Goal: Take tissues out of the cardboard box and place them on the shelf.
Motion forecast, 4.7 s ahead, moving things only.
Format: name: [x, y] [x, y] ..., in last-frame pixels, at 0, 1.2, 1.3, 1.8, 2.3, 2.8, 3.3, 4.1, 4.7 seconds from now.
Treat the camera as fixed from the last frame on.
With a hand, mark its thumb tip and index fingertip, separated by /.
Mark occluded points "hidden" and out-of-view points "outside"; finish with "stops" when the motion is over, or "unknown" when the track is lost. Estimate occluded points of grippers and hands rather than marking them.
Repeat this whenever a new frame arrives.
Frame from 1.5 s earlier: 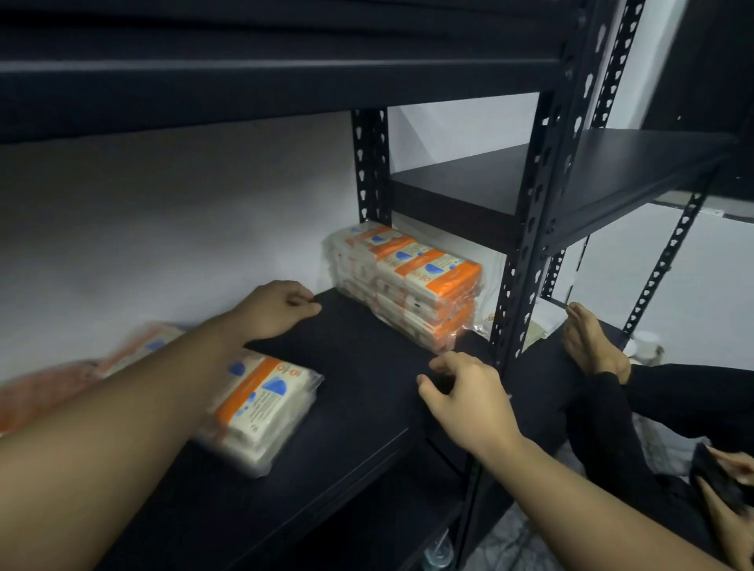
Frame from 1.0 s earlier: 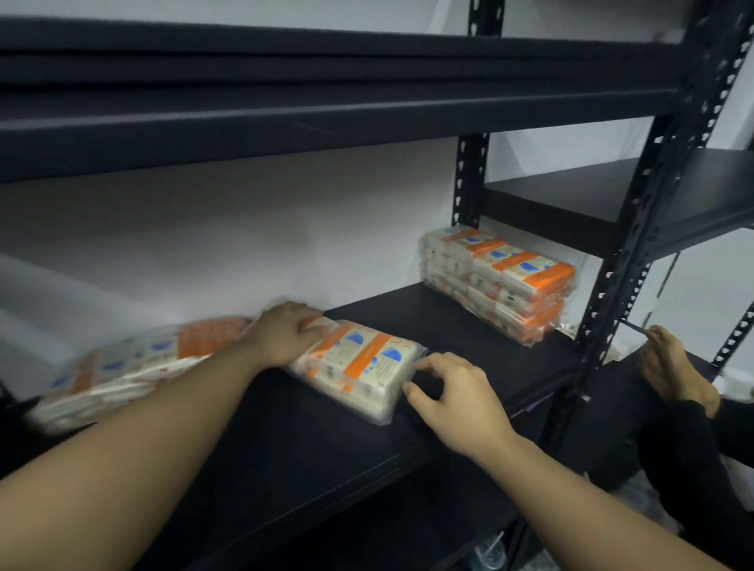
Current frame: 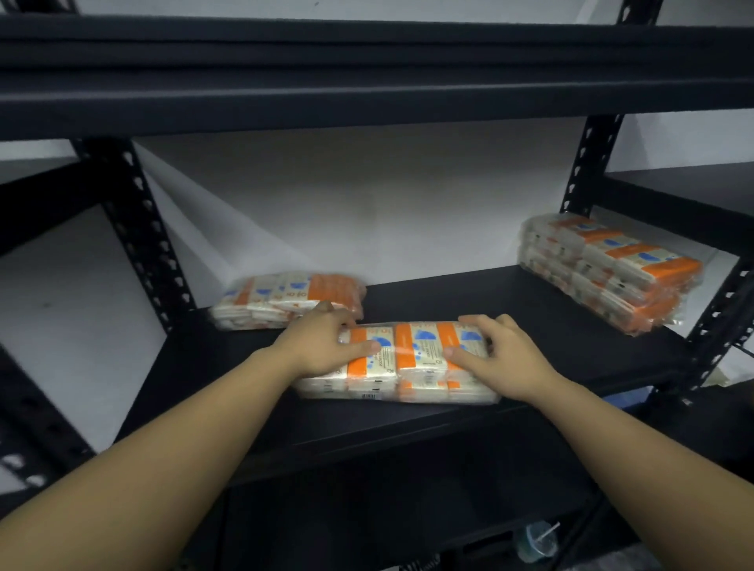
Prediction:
flat orange and white tissue pack: [398, 363] [371, 372] [371, 371] [365, 371] [367, 370] [365, 370] [365, 370] [367, 372] [399, 358]
left hand: [378, 345]/[358, 328] [327, 406]/[345, 336] [332, 403]/[343, 334] [327, 386]/[307, 329] [315, 408]/[310, 340] [323, 404]/[322, 346] [335, 409]/[339, 349] [276, 406]/[283, 355] [300, 366]/[303, 350]
right hand: [448, 349]/[459, 315] [399, 401]/[372, 333] [395, 401]/[377, 319] [410, 373]/[427, 323] [402, 395]/[392, 328] [364, 364]/[366, 324] [393, 410]/[377, 349] [447, 407]/[443, 346] [489, 384]/[484, 349]

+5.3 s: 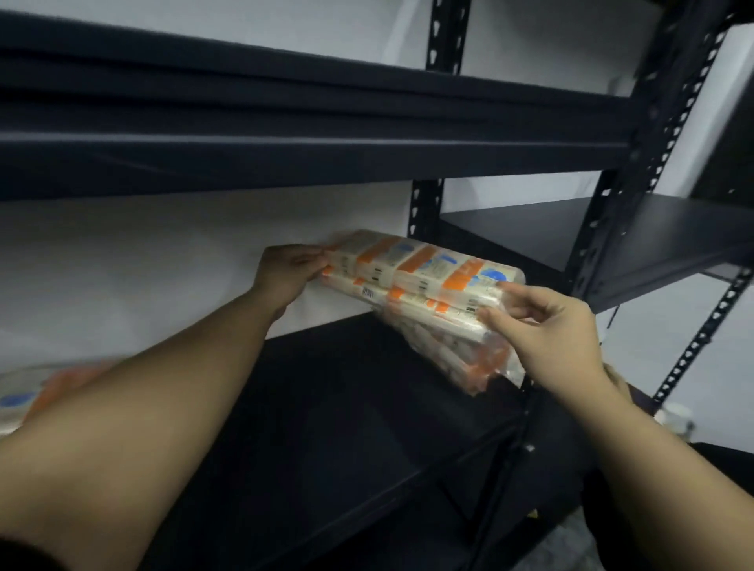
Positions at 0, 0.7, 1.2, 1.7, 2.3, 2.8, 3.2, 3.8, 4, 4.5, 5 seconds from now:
flat orange and white tissue pack: [415, 280] [457, 273] [460, 274] [461, 274] [454, 280] stops
bulging orange and white tissue pack: [41, 391] [41, 391] [41, 391] [41, 391] [41, 391] [24, 411] [177, 404] [276, 413] [299, 411] [387, 288] [443, 240]
left hand: [327, 263]/[324, 253] [383, 250]/[379, 270] [438, 299]/[407, 262] [444, 293]/[421, 263] [345, 356]/[324, 314] [102, 438]/[63, 371] [241, 452]/[219, 373] [240, 439]/[204, 381] [272, 434]/[237, 372] [317, 419]/[287, 380] [315, 421]/[289, 385]
right hand: [483, 311]/[497, 287] [488, 325]/[519, 282] [483, 332]/[518, 289] [481, 344]/[522, 289] [388, 420]/[409, 381] [285, 487]/[314, 440] [309, 480]/[338, 413] [280, 479]/[304, 395] [307, 478]/[322, 382] [399, 329]/[424, 260] [443, 249]/[476, 234]

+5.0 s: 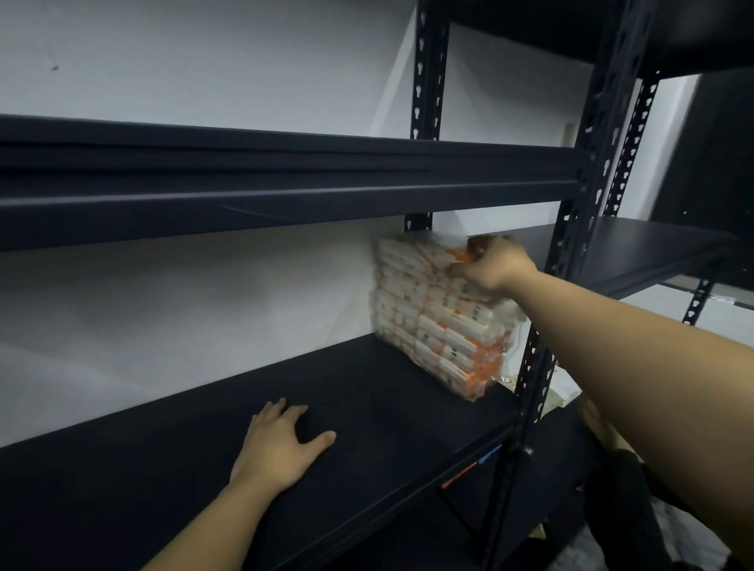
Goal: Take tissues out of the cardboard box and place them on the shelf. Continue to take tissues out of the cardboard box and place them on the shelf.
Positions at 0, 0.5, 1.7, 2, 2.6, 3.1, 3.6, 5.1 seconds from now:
left hand: [334, 427]/[307, 398] [333, 430]/[308, 403] outside outside outside outside outside outside
right hand: [439, 268]/[465, 255] [434, 267]/[469, 232] outside/[283, 547] outside outside outside outside outside

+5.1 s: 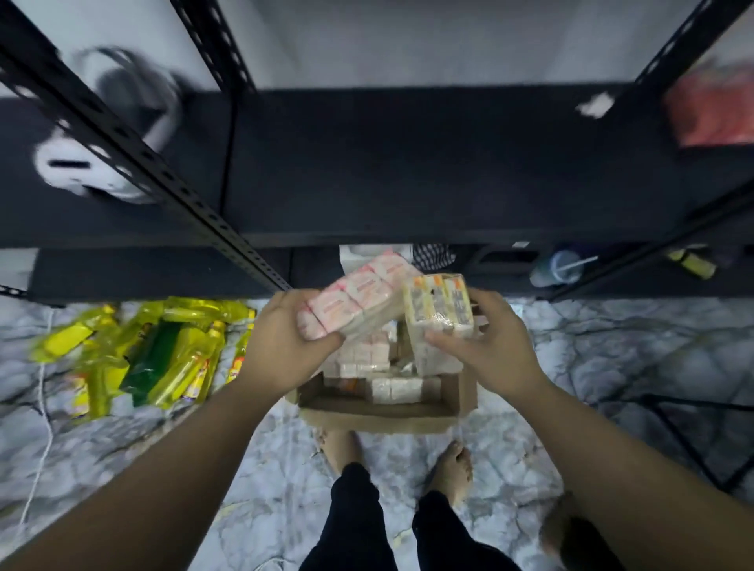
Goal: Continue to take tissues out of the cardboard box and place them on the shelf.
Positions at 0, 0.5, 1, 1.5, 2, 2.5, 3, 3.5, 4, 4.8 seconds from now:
pink tissue multipack: [357, 297] [331, 151] hidden outside outside outside outside outside outside outside
yellow tissue multipack: [438, 320] [582, 175] hidden hidden outside outside outside outside outside outside
left hand: [339, 337]/[324, 298] [286, 238]/[239, 136] unknown
right hand: [428, 336]/[445, 295] [561, 183]/[656, 76] unknown

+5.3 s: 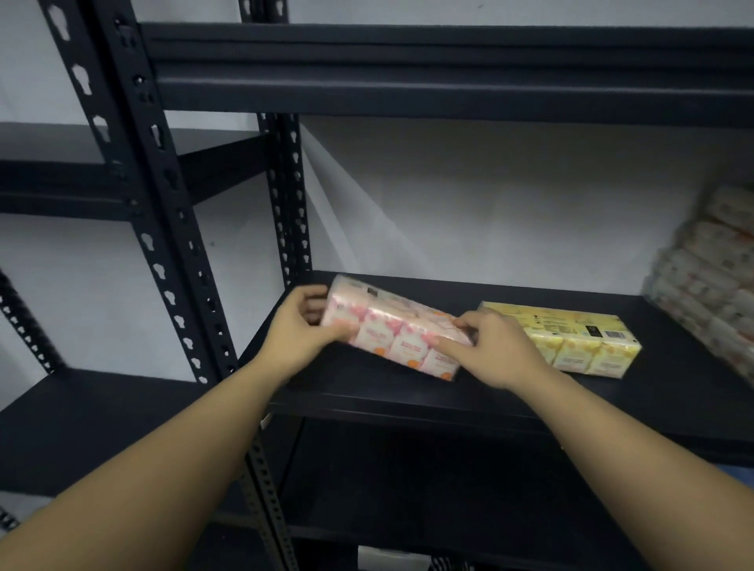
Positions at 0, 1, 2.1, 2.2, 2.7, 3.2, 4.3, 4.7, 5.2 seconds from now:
pink tissue multipack: [391, 328] [411, 323] [394, 341] [395, 341] [382, 336] [382, 336] [382, 336] [390, 339] [402, 339]
yellow tissue multipack: [561, 339] [561, 339] [521, 306] [520, 307] [577, 337] [562, 363] [552, 355] [560, 360] [546, 344]
left hand: [355, 330]/[331, 294] [404, 341]/[397, 298] [423, 359]/[405, 312] [442, 358]/[419, 312] [536, 352]/[532, 313] [557, 369]/[540, 338] [554, 362]/[535, 334] [469, 365]/[471, 299] [445, 360]/[434, 312]
right hand: [432, 338]/[449, 330] [468, 322]/[472, 315] [516, 257]/[516, 230] [541, 261]/[550, 241] [628, 348]/[651, 326] [610, 369]/[637, 348] [619, 374]/[639, 332] [524, 370]/[530, 324] [489, 356]/[495, 305]

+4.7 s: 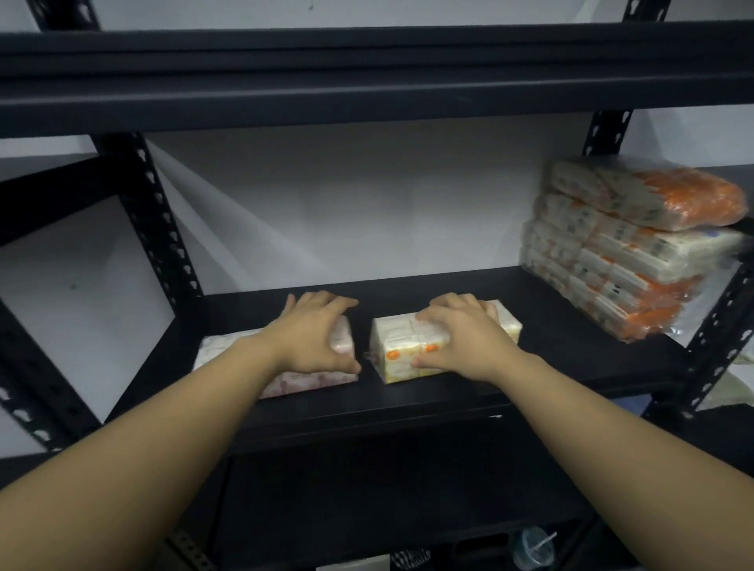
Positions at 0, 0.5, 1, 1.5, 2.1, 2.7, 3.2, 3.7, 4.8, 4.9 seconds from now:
pink tissue multipack: [277, 357] [296, 352] [313, 294] [313, 278] [312, 283] [312, 283] hidden hidden hidden hidden
yellow tissue multipack: [445, 341] [433, 328] [422, 282] [416, 269] [416, 275] [416, 275] hidden hidden hidden hidden
left hand: [360, 365]/[357, 299] [338, 365]/[326, 318] [348, 304]/[337, 265] [344, 288]/[329, 252] [317, 375]/[310, 350] [316, 495]/[306, 430] outside outside outside outside
right hand: [411, 359]/[414, 313] [381, 352]/[383, 300] [378, 300]/[380, 263] [374, 286]/[378, 247] [396, 364]/[404, 341] [406, 486]/[424, 425] outside outside outside outside

